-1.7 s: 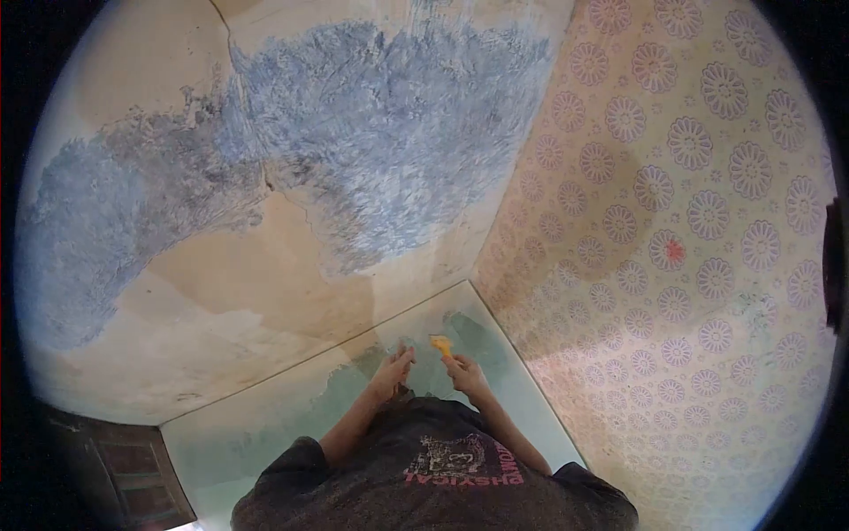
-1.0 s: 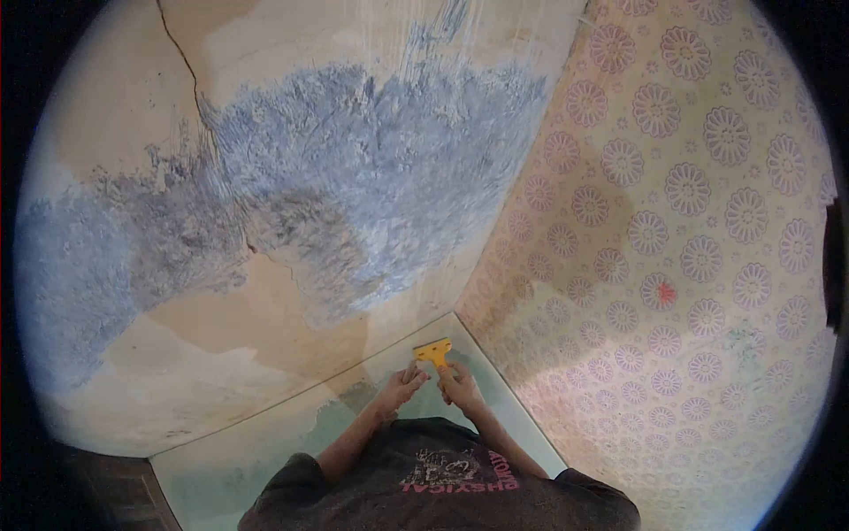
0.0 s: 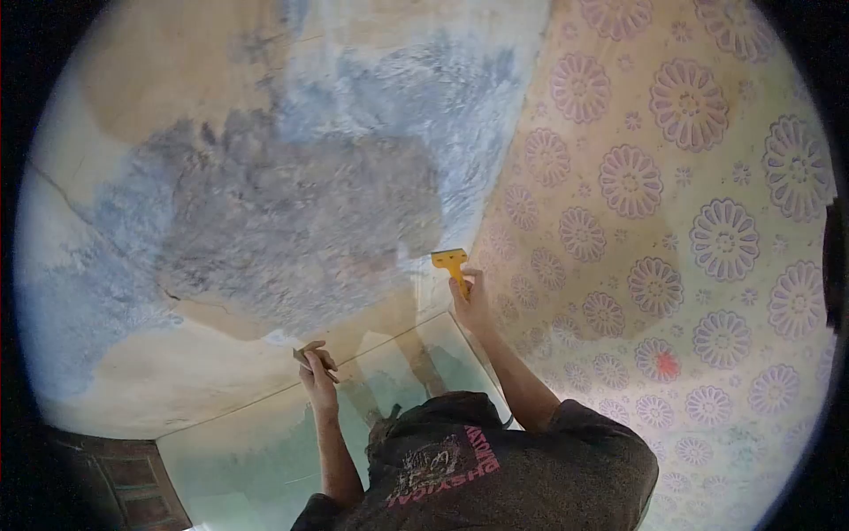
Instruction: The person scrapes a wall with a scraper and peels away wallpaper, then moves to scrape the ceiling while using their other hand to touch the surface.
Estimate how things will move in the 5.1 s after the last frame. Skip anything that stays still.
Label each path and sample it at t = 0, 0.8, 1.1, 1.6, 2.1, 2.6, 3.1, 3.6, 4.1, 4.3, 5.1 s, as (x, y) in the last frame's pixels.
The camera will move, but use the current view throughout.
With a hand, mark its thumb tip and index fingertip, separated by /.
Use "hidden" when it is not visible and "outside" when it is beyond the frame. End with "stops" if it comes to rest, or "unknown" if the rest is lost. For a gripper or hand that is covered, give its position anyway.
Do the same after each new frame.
yellow wall scraper: (454, 267) (500, 138) (493, 124) (509, 66) (503, 46) (494, 45) (478, 55) (464, 62) (414, 177) (389, 176) (318, 140)
folded piece of sandpaper: (306, 358) (266, 226) (274, 212) (270, 215) (267, 221) (267, 221) (268, 220) (270, 218) (362, 192) (333, 187) (271, 157)
left hand: (307, 351)/(323, 345) (271, 206)/(251, 173) (275, 194)/(253, 163) (273, 196)/(255, 165) (271, 204)/(256, 170) unknown
right hand: (453, 280)/(457, 276) (496, 165)/(504, 133) (486, 150)/(491, 116) (502, 85)/(510, 50) (497, 74)/(507, 38) (486, 74)/(494, 40) (474, 78)/(481, 41) (461, 94)/(468, 49) (419, 208)/(436, 181) (401, 230)/(412, 189) (330, 181)/(342, 160)

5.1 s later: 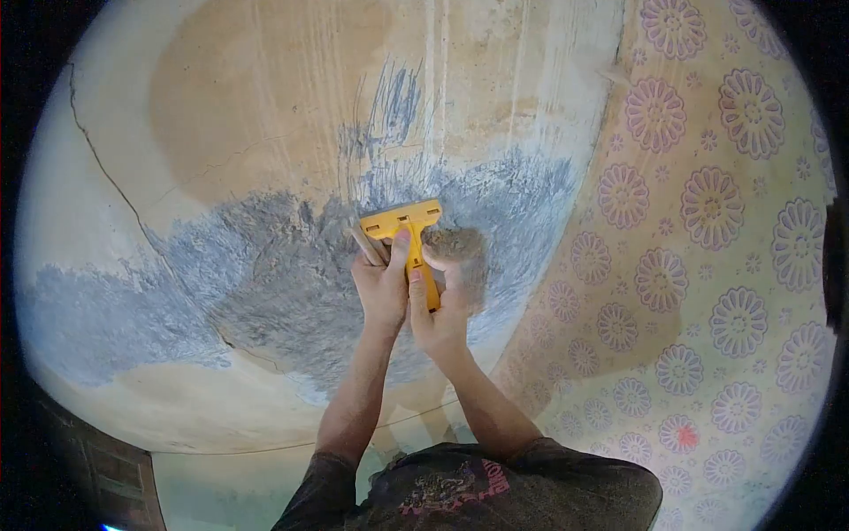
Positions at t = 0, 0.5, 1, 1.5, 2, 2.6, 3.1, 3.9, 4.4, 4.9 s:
yellow wall scraper: (410, 239) (426, 226) (477, 215) (466, 194) (465, 164) (459, 208) (452, 204) (454, 132) (349, 187) (310, 193)
folded piece of sandpaper: (367, 247) (378, 244) (199, 282) (196, 293) (199, 294) (204, 305) (209, 305) (217, 308) (225, 311) (181, 311)
left hand: (398, 230)/(404, 244) (404, 241)/(408, 256) (207, 259)/(225, 259) (209, 275)/(221, 288) (211, 270)/(226, 284) (214, 275)/(231, 282) (217, 279)/(235, 275) (224, 279)/(236, 279) (226, 282)/(237, 285) (192, 298)/(209, 301)
right hand: (418, 277)/(428, 259) (436, 266)/(448, 241) (474, 251)/(483, 217) (469, 226)/(477, 191) (463, 211)/(472, 172) (462, 244)/(462, 208) (449, 234)/(452, 196) (446, 183)/(457, 133) (352, 229)/(346, 175) (318, 241)/(302, 191)

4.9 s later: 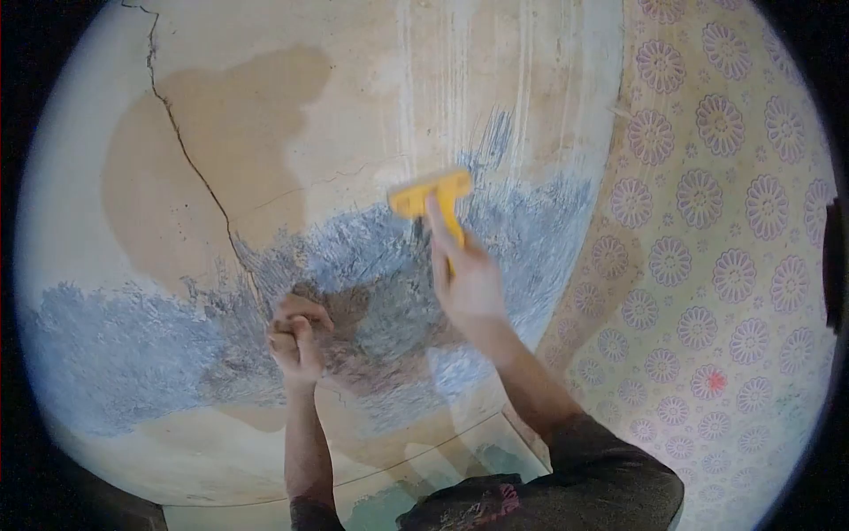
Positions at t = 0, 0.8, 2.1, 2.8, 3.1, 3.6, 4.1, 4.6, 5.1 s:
yellow wall scraper: (438, 206) (445, 366) (413, 399) (360, 391) (398, 414) (343, 428) (315, 410) (318, 407) (293, 407)
folded piece of sandpaper: (281, 332) (286, 380) (410, 415) (368, 407) (398, 434) (345, 446) (316, 426) (319, 423) (298, 422)
left hand: (299, 315)/(317, 318) (291, 360)/(306, 360) (407, 410)/(420, 404) (361, 397)/(379, 398) (400, 420)/(416, 420) (338, 435)/(359, 438) (309, 416)/(330, 418) (312, 413)/(331, 416) (289, 417)/(300, 405)
right hand: (438, 250)/(437, 203) (447, 390)/(443, 365) (438, 414)/(420, 397) (381, 395)/(373, 389) (417, 420)/(408, 413) (357, 439)/(354, 431) (323, 425)/(323, 413) (327, 420)/(326, 407) (302, 418)/(307, 409)

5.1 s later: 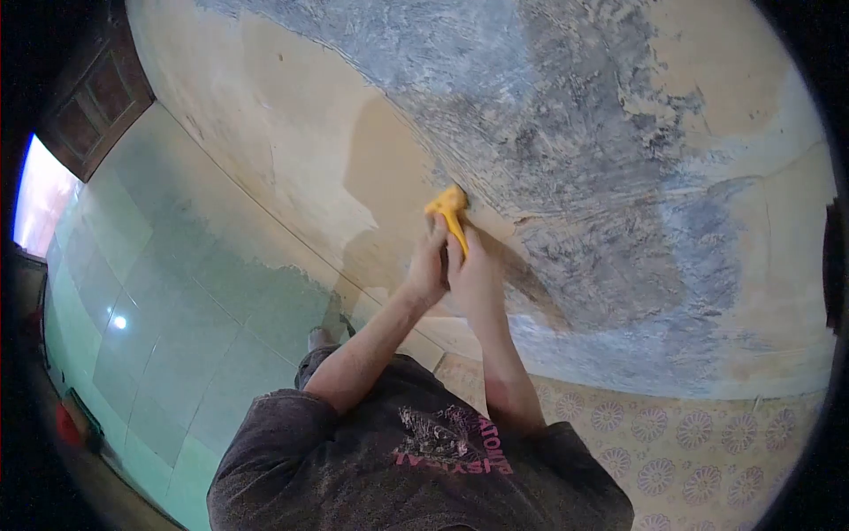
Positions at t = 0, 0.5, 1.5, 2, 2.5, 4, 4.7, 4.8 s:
yellow wall scraper: (450, 212) (432, 236) (425, 257) (435, 261) (456, 249) (383, 154) (455, 250) (459, 248)
folded piece of sandpaper: (431, 226) (410, 250) (402, 268) (410, 271) (429, 259) (363, 175) (431, 256) (433, 252)
left hand: (433, 213)/(453, 218) (428, 243)/(429, 253) (417, 259)/(434, 269) (430, 273)/(436, 277) (447, 253)/(451, 277) (370, 163)/(387, 181) (442, 242)/(442, 275) (443, 240)/(446, 274)
right hand: (449, 236)/(457, 231) (435, 268)/(435, 261) (420, 283)/(427, 273) (451, 281)/(434, 308) (456, 280)/(437, 287) (389, 187)/(388, 194) (470, 251)/(446, 277) (470, 249)/(448, 276)

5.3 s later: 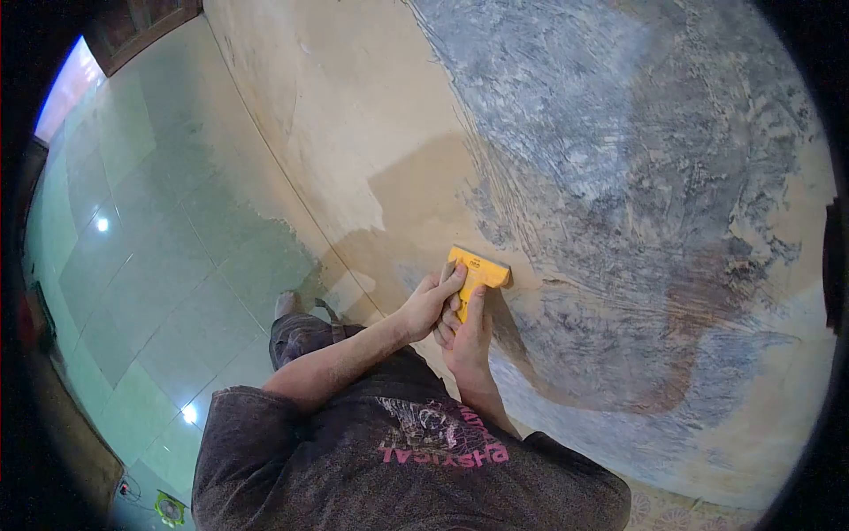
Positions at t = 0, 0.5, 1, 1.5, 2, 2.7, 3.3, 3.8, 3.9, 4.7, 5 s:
yellow wall scraper: (472, 279) (473, 277) (473, 276) (473, 275) (469, 275) (480, 287) (480, 283) (481, 282) (480, 281) (417, 132) (410, 131)
folded piece of sandpaper: (447, 275) (445, 274) (445, 273) (444, 272) (441, 269) (450, 283) (452, 278) (452, 279) (451, 278) (385, 142) (378, 138)
left hand: (458, 265)/(454, 301) (452, 263)/(449, 300) (455, 263)/(452, 296) (456, 263)/(452, 295) (455, 259)/(450, 290) (460, 272)/(450, 314) (459, 268)/(468, 295) (461, 270)/(472, 297) (459, 271)/(478, 293) (395, 133)/(408, 165) (388, 132)/(380, 176)
right hand: (486, 286)/(456, 307) (485, 285)/(456, 307) (484, 285)/(454, 309) (484, 284)/(455, 307) (479, 284)/(446, 299) (488, 300)/(459, 317) (491, 293)/(461, 312) (490, 292)/(463, 312) (489, 292)/(464, 312) (426, 145)/(403, 174) (416, 150)/(391, 180)

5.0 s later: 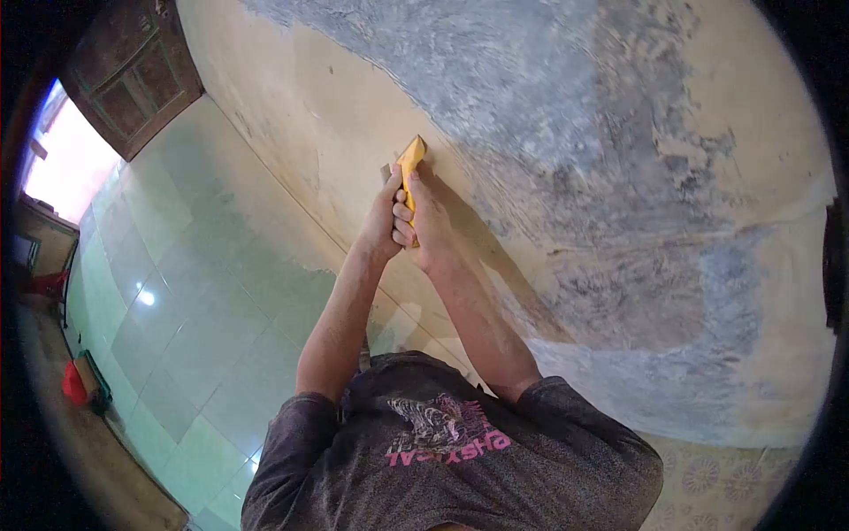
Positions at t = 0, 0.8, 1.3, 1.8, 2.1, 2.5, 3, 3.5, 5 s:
yellow wall scraper: (410, 162) (494, 275) (494, 274) (493, 275) (496, 275) (500, 281) (494, 257) (506, 297) (457, 232)
folded piece of sandpaper: (387, 174) (473, 274) (472, 273) (471, 276) (473, 278) (479, 283) (474, 268) (485, 303) (443, 253)
left hand: (394, 167)/(396, 202) (480, 265)/(478, 303) (482, 264)/(476, 303) (482, 264)/(475, 300) (486, 266)/(480, 301) (492, 269)/(494, 300) (480, 259)/(498, 287) (490, 290)/(509, 306) (453, 249)/(473, 243)
right hand: (418, 175)/(405, 203) (503, 280)/(483, 304) (503, 279)/(484, 304) (502, 281)/(481, 303) (503, 284)/(482, 305) (503, 288)/(484, 308) (498, 273)/(490, 302) (515, 330)/(525, 306) (461, 284)/(465, 246)

